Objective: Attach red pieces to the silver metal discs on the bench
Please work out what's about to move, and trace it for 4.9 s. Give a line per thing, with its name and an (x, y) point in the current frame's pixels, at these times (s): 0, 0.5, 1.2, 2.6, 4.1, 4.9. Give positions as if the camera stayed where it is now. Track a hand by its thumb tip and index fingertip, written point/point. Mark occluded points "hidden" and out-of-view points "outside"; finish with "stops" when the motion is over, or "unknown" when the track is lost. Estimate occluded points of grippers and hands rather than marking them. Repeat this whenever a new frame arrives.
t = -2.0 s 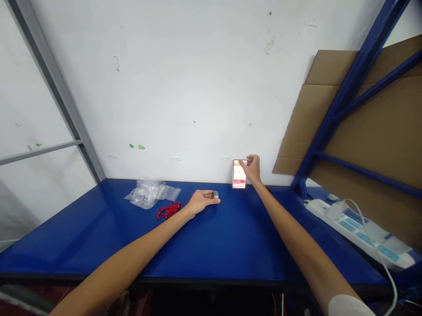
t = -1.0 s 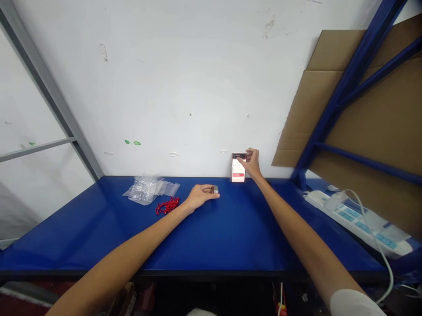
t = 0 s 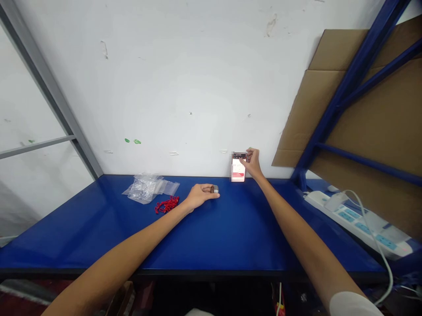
left hand: (221, 196)/(218, 188) (220, 196)/(217, 188) (221, 197)/(218, 189) (221, 198)/(221, 192) (230, 196)/(224, 200) (227, 199)/(230, 191)
right hand: (241, 159)/(247, 151) (240, 161)/(247, 151) (240, 157)/(247, 151) (216, 202)/(213, 183) (212, 203)/(208, 185) (218, 201)/(212, 186)

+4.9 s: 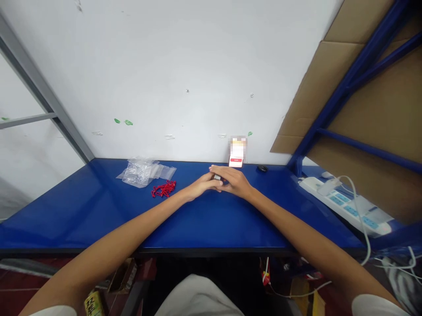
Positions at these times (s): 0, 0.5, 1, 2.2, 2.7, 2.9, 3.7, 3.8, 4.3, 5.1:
left hand: (224, 183)/(227, 176) (222, 186)/(223, 181) (215, 183)/(219, 169) (214, 187)/(217, 177) (217, 188)/(222, 176) (217, 186)/(222, 172) (210, 175)/(211, 175) (210, 174)/(211, 173) (212, 177)/(213, 174) (212, 177)/(214, 174)
right hand: (215, 186)/(209, 171) (215, 187)/(210, 169) (217, 182)/(213, 162) (212, 181)/(208, 183) (215, 181)/(208, 179) (213, 179)/(210, 176) (220, 175)/(214, 166) (219, 175)/(215, 167) (222, 175)/(218, 170) (224, 175)/(219, 169)

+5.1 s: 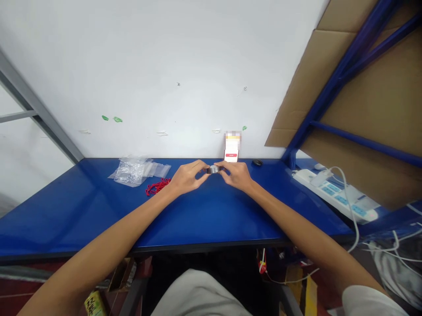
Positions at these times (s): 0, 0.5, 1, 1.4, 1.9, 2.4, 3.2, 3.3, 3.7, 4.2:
right hand: (219, 171)/(214, 166) (216, 173)/(212, 169) (217, 172)/(213, 167) (218, 173)/(212, 169) (216, 175)/(209, 173) (214, 174)/(210, 167) (210, 169)/(214, 177) stops

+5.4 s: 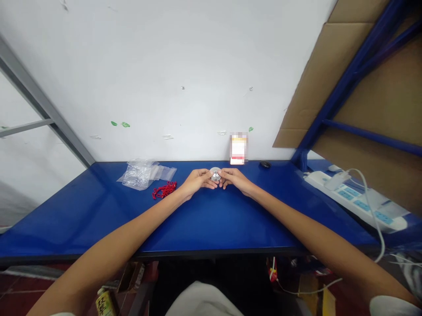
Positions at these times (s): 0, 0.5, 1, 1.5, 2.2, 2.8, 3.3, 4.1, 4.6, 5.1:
left hand: (217, 171)/(216, 177) (218, 173)/(215, 176) (217, 171)/(217, 176) (218, 175)/(218, 176) (212, 171)/(215, 177) stops

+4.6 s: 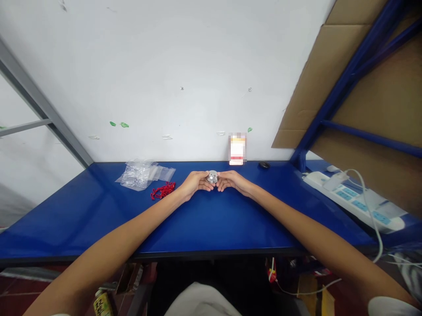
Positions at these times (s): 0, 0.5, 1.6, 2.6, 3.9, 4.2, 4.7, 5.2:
left hand: (210, 172)/(214, 178) (209, 170)/(214, 179) (214, 170)/(216, 179) (213, 181)/(212, 178) (217, 187)/(215, 181) stops
right hand: (216, 174)/(216, 182) (215, 174)/(215, 182) (216, 174)/(218, 183) (219, 179)/(216, 177) (219, 186)/(219, 181) (219, 189)/(215, 176) (218, 190)/(215, 180) (216, 190)/(214, 179)

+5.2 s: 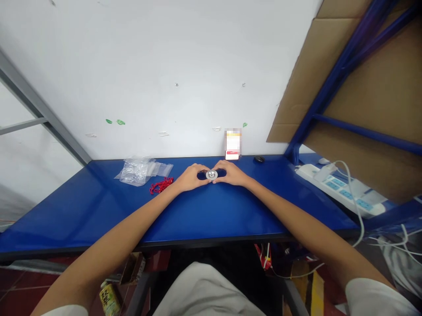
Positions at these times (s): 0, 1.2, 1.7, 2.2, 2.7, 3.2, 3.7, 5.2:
silver metal disc: (212, 175) (207, 172) (207, 172) (207, 165) (207, 158) stops
left hand: (212, 181)/(212, 174) (209, 179)/(206, 173) (212, 177)/(213, 173) (209, 167)/(206, 166) (210, 164)/(205, 152) (176, 179)/(172, 179) (176, 176)/(179, 178) (202, 167)/(201, 167)
right hand: (213, 184)/(211, 173) (215, 181)/(212, 172) (215, 180)/(211, 173) (214, 180)/(211, 173) (214, 180)/(211, 173) (214, 177)/(211, 172) (211, 164)/(206, 162) (211, 166)/(214, 166)

